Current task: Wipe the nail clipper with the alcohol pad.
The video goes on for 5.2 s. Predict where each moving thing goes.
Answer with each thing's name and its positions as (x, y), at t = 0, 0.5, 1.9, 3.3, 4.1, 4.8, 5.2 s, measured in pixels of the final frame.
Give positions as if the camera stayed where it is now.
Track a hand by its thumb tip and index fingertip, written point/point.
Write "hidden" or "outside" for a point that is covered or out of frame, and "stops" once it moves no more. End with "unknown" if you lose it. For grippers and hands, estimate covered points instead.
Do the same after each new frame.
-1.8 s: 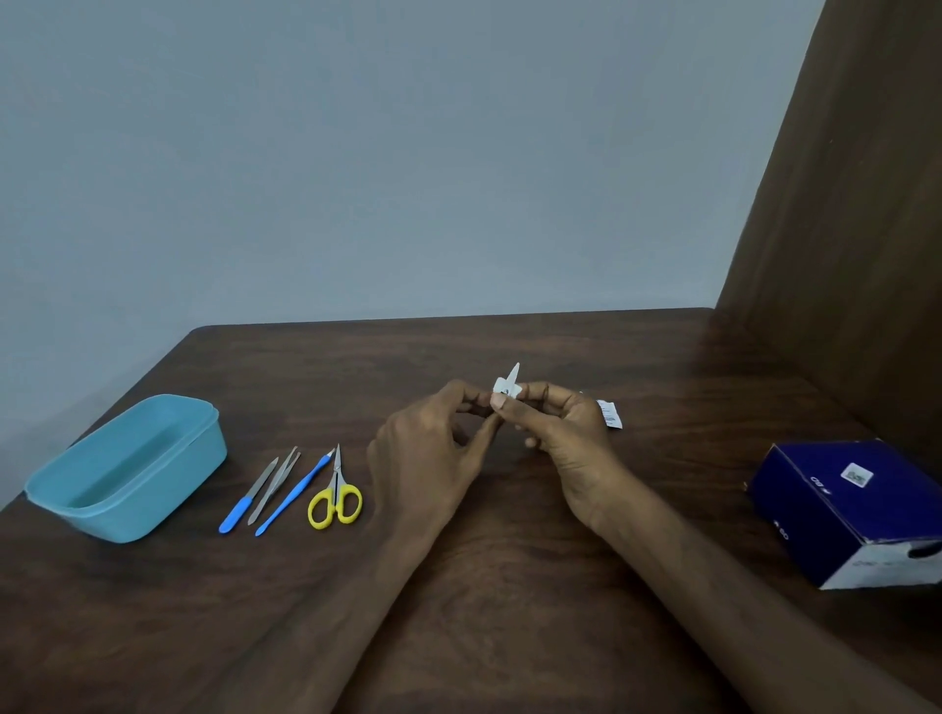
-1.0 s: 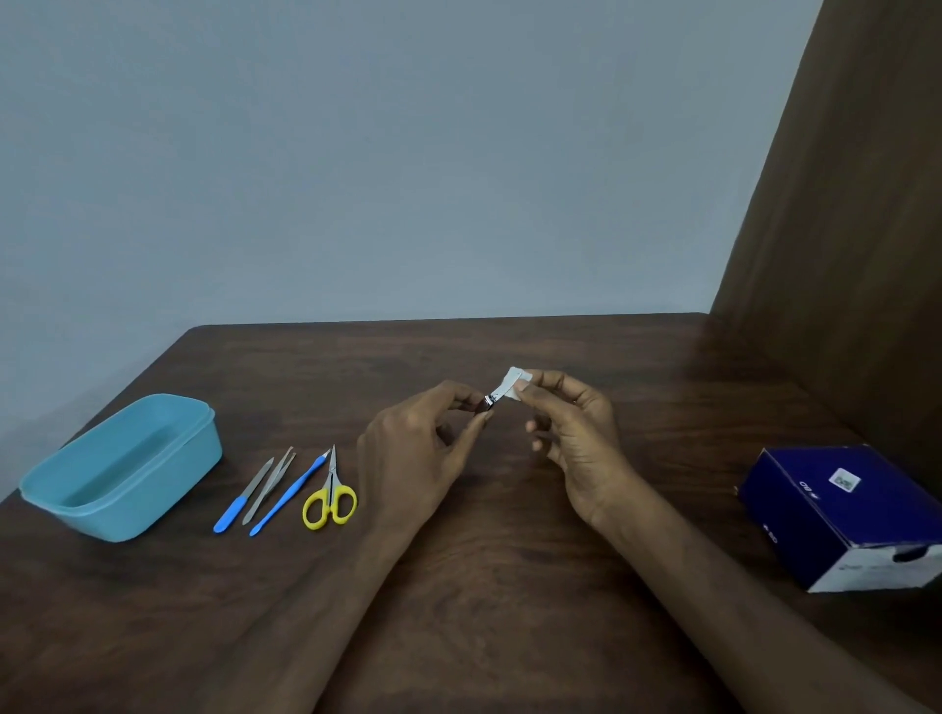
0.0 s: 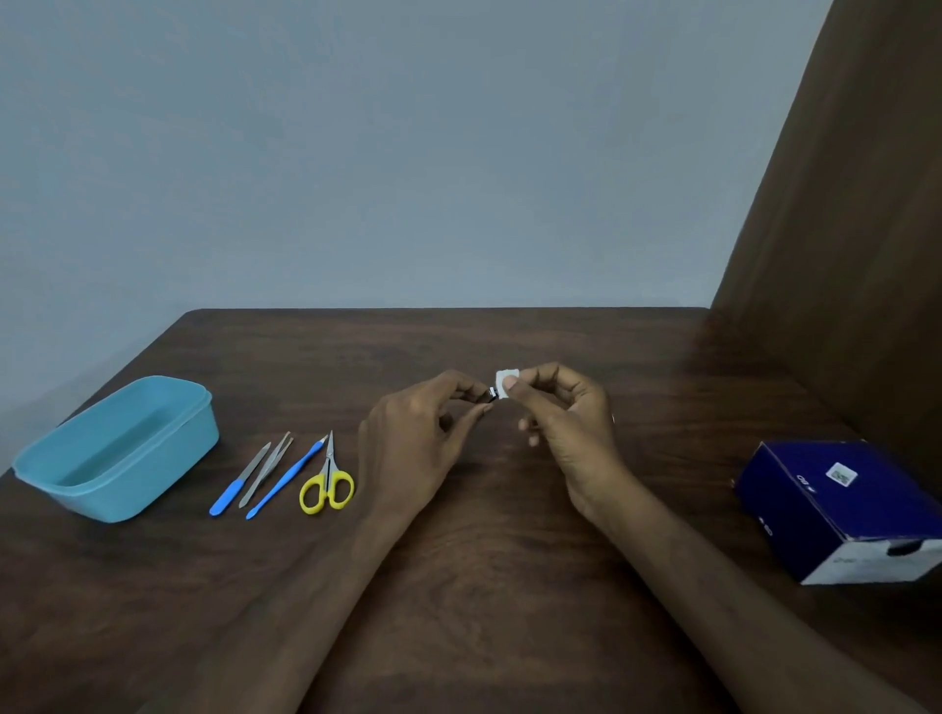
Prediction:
white alcohol pad: (506, 383) (509, 390) (516, 386) (513, 385) (519, 381) (496, 398) (481, 415)
right hand: (508, 382)/(520, 386) (507, 384)/(522, 367) (520, 382)/(521, 367) (511, 385)/(522, 381) (514, 387)/(517, 374) (512, 405)/(497, 386) (504, 414)/(488, 402)

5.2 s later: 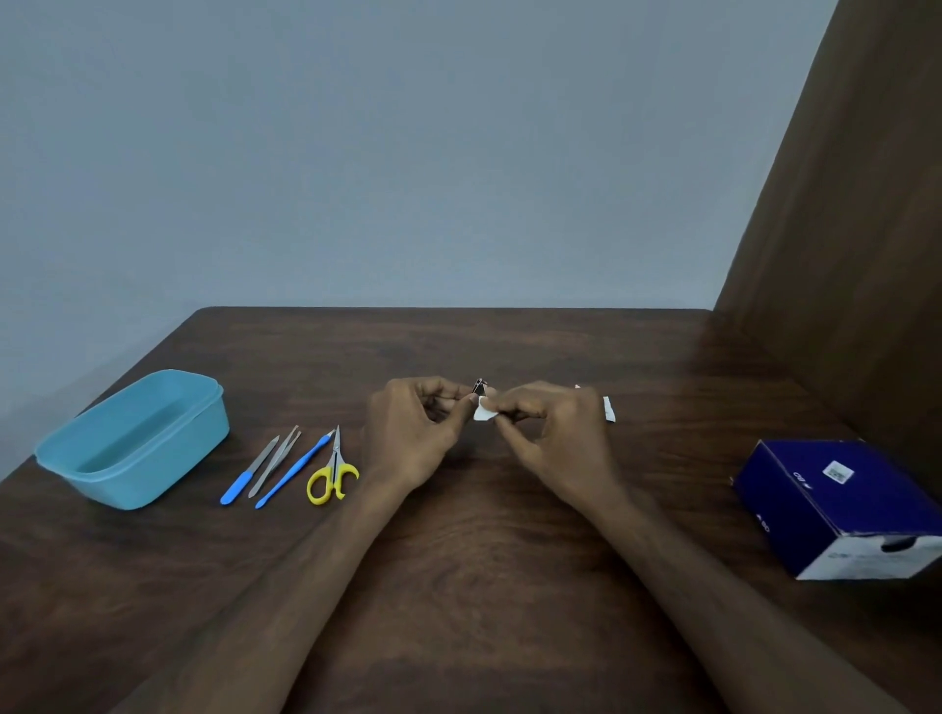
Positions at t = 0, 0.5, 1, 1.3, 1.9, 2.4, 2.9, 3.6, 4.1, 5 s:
metal nail clipper: (480, 390) (487, 389) (492, 382) (486, 378) (488, 380) (501, 387) (503, 390) (482, 387) (486, 391) (479, 411)
white alcohol pad: (484, 411) (507, 373) (485, 394) (500, 387) (500, 390) (516, 376) (516, 384) (495, 397) (502, 399) (493, 410)
left hand: (473, 395)/(472, 396) (482, 393)/(483, 397) (478, 396)/(488, 385) (475, 396)/(479, 382) (477, 395)/(483, 387) (488, 399)/(487, 386) (487, 395)/(489, 385) (476, 390)/(478, 376) (479, 391)/(475, 386) (469, 404)/(471, 397)
right hand: (506, 410)/(491, 397) (519, 378)/(520, 371) (499, 402)/(494, 397) (508, 390)/(510, 393) (504, 392)/(509, 395) (509, 387)/(523, 389) (513, 387)/(514, 379) (494, 408)/(493, 395) (502, 411)/(500, 396) (497, 411)/(497, 408)

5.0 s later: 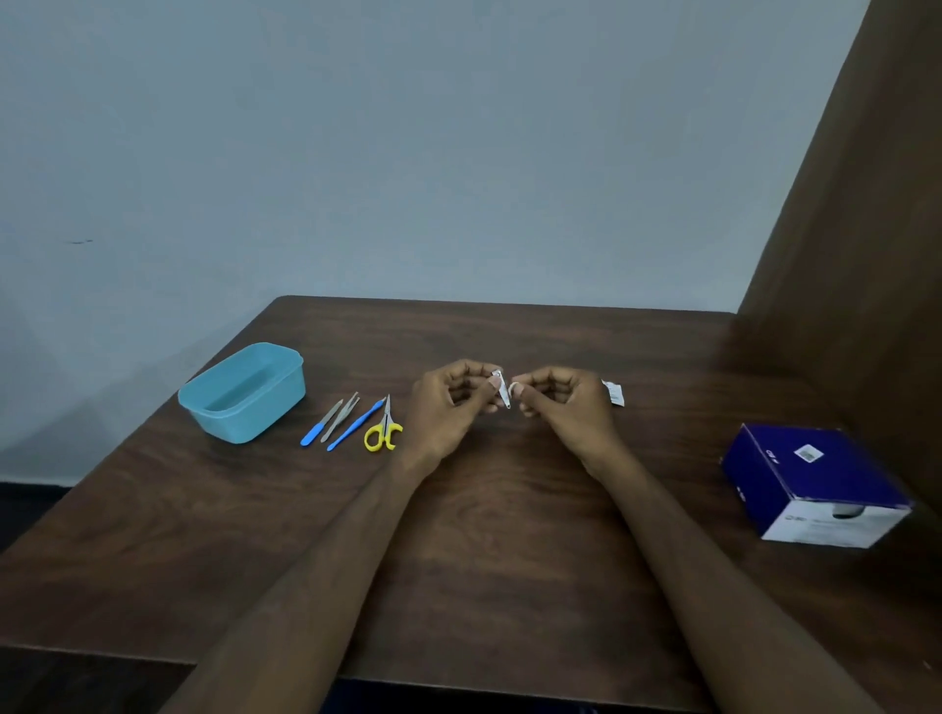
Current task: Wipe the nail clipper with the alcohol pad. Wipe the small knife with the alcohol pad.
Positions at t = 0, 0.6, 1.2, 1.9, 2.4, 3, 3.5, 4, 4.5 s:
metal nail clipper: (502, 387) (442, 362) hidden hidden hidden hidden hidden hidden hidden
white alcohol pad: (514, 387) (486, 410) (475, 421) (477, 426) (481, 425) (487, 422) (489, 414) (524, 370) (524, 368)
small blue-handled knife: (321, 424) (321, 424) (321, 424) (321, 424) (321, 424) (331, 413) (325, 404) (501, 362) (525, 380)
left hand: (494, 380)/(496, 376) (440, 367)/(439, 363) (239, 360)/(220, 362) (273, 366)/(202, 362) (279, 395)/(206, 392) (316, 415)/(297, 409) (308, 403)/(300, 415) (491, 390)/(491, 383) (509, 394)/(513, 390)
right hand: (517, 389)/(517, 386) (491, 407)/(493, 411) (476, 426)/(475, 419) (482, 431)/(477, 426) (487, 432)/(480, 426) (492, 427)/(487, 425) (493, 420)/(491, 418) (524, 366)/(530, 374) (531, 369)/(532, 370)

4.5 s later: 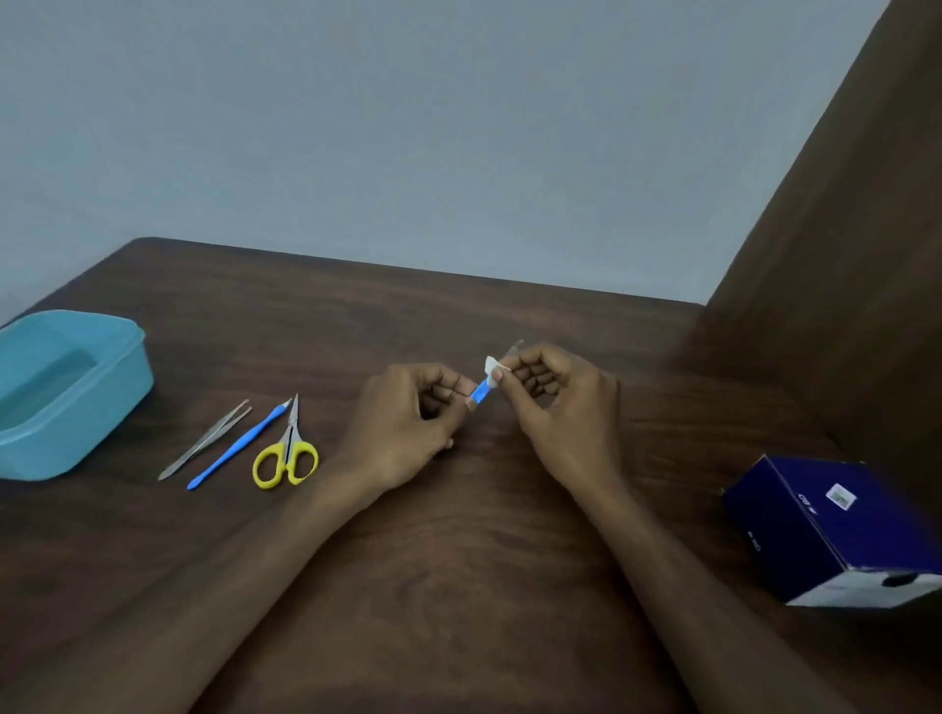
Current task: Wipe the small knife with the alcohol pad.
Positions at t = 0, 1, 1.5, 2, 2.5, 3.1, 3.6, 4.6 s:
white alcohol pad: (493, 368) (500, 377) (520, 370) (529, 367) (528, 360) (497, 374) (518, 360) (525, 363)
left hand: (470, 401)/(475, 397) (468, 414)/(477, 409) (478, 403)/(476, 407) (474, 408)/(475, 406) (474, 409)/(475, 407) (470, 405)/(478, 401) (480, 406)/(474, 406) (491, 410)/(471, 391)
right hand: (502, 370)/(504, 372) (507, 375)/(512, 377) (524, 364)/(532, 370) (533, 364)/(537, 364) (536, 361)/(540, 360) (512, 376)/(514, 373) (530, 359)/(536, 362) (525, 362)/(535, 365)

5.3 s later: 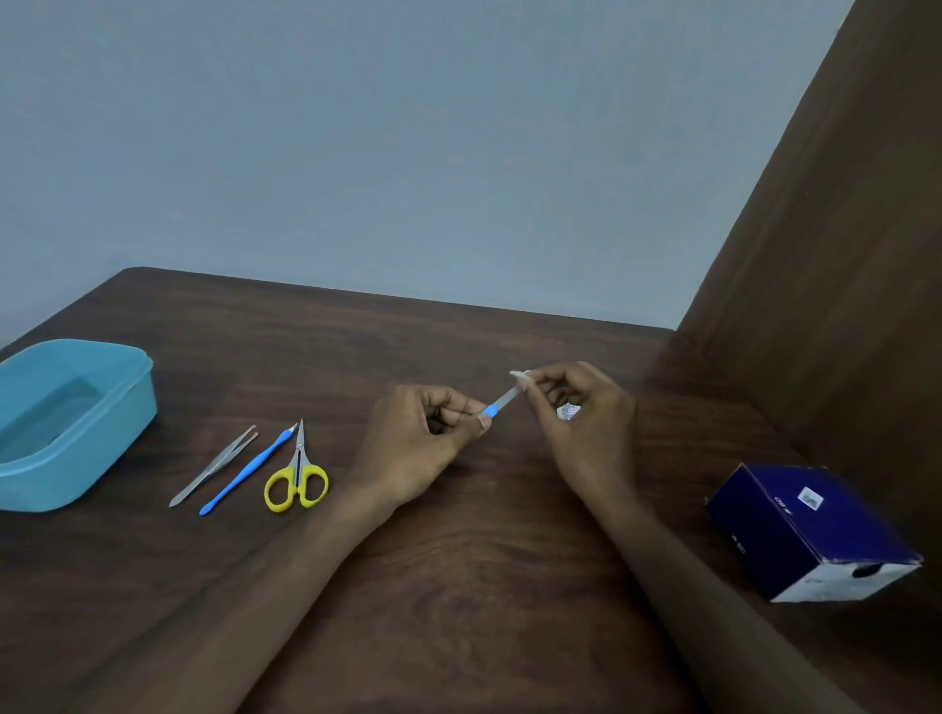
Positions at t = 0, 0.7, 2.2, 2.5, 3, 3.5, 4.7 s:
white alcohol pad: (520, 377) (526, 383) (551, 373) (499, 399) (498, 403) (498, 402) (514, 399)
small blue-handled knife: (499, 403) (498, 413) (496, 401) (495, 394) (499, 394) (495, 381) (498, 411)
left hand: (485, 417)/(486, 416) (483, 422)/(483, 421) (476, 410)/(481, 415) (483, 410)/(482, 414) (482, 407)/(488, 410) (487, 396)/(472, 396) (483, 411)/(483, 406)
right hand: (522, 380)/(526, 379) (543, 385)/(538, 380) (559, 377)/(558, 374) (509, 402)/(505, 404) (506, 409)/(503, 409) (491, 407)/(483, 411) (510, 409)/(513, 393)

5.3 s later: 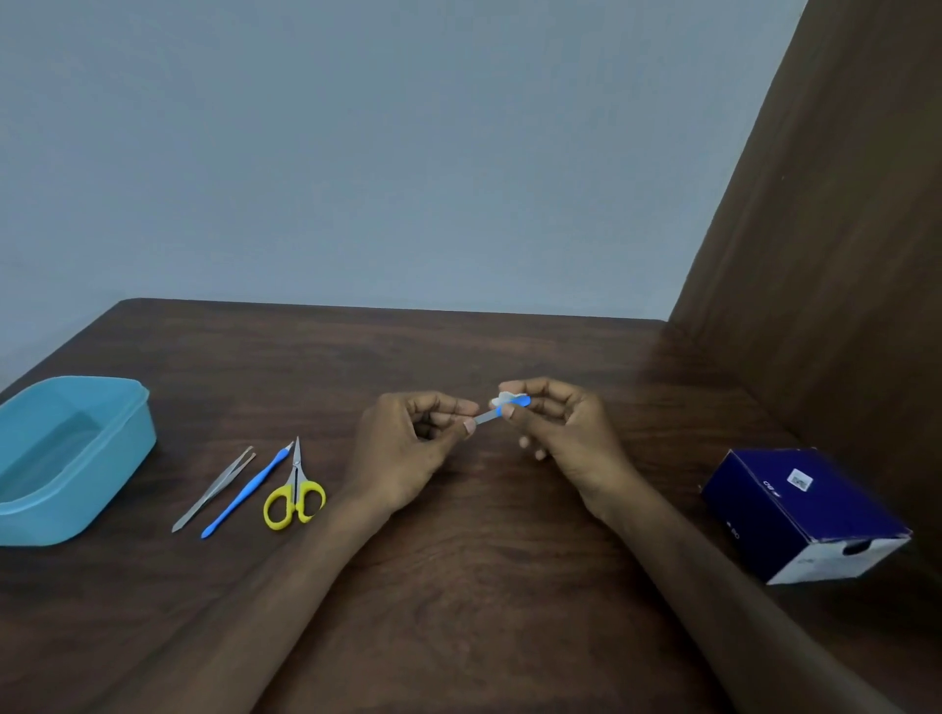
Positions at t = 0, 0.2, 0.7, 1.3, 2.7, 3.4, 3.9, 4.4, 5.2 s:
white alcohol pad: (505, 399) (522, 397) (531, 384) (525, 384) (513, 397) (532, 382) (526, 385) (528, 407) (489, 423)
small blue-handled knife: (490, 415) (497, 413) (491, 414) (485, 406) (490, 402) (496, 397) (486, 400) (485, 401) (456, 421)
left hand: (470, 422)/(475, 412) (472, 422)/(475, 412) (476, 422)/(478, 410) (473, 413)/(472, 402) (471, 403)/(477, 406) (472, 396)/(473, 424) (461, 393)/(460, 427) (462, 381)/(460, 404) (446, 409)/(449, 412)
right hand: (505, 409)/(505, 394) (512, 403)/(521, 394) (517, 386)/(526, 385) (513, 386)/(517, 386) (500, 402)/(508, 398) (518, 382)/(521, 381) (511, 391)/(513, 385) (514, 406)/(521, 409) (479, 433)/(483, 433)

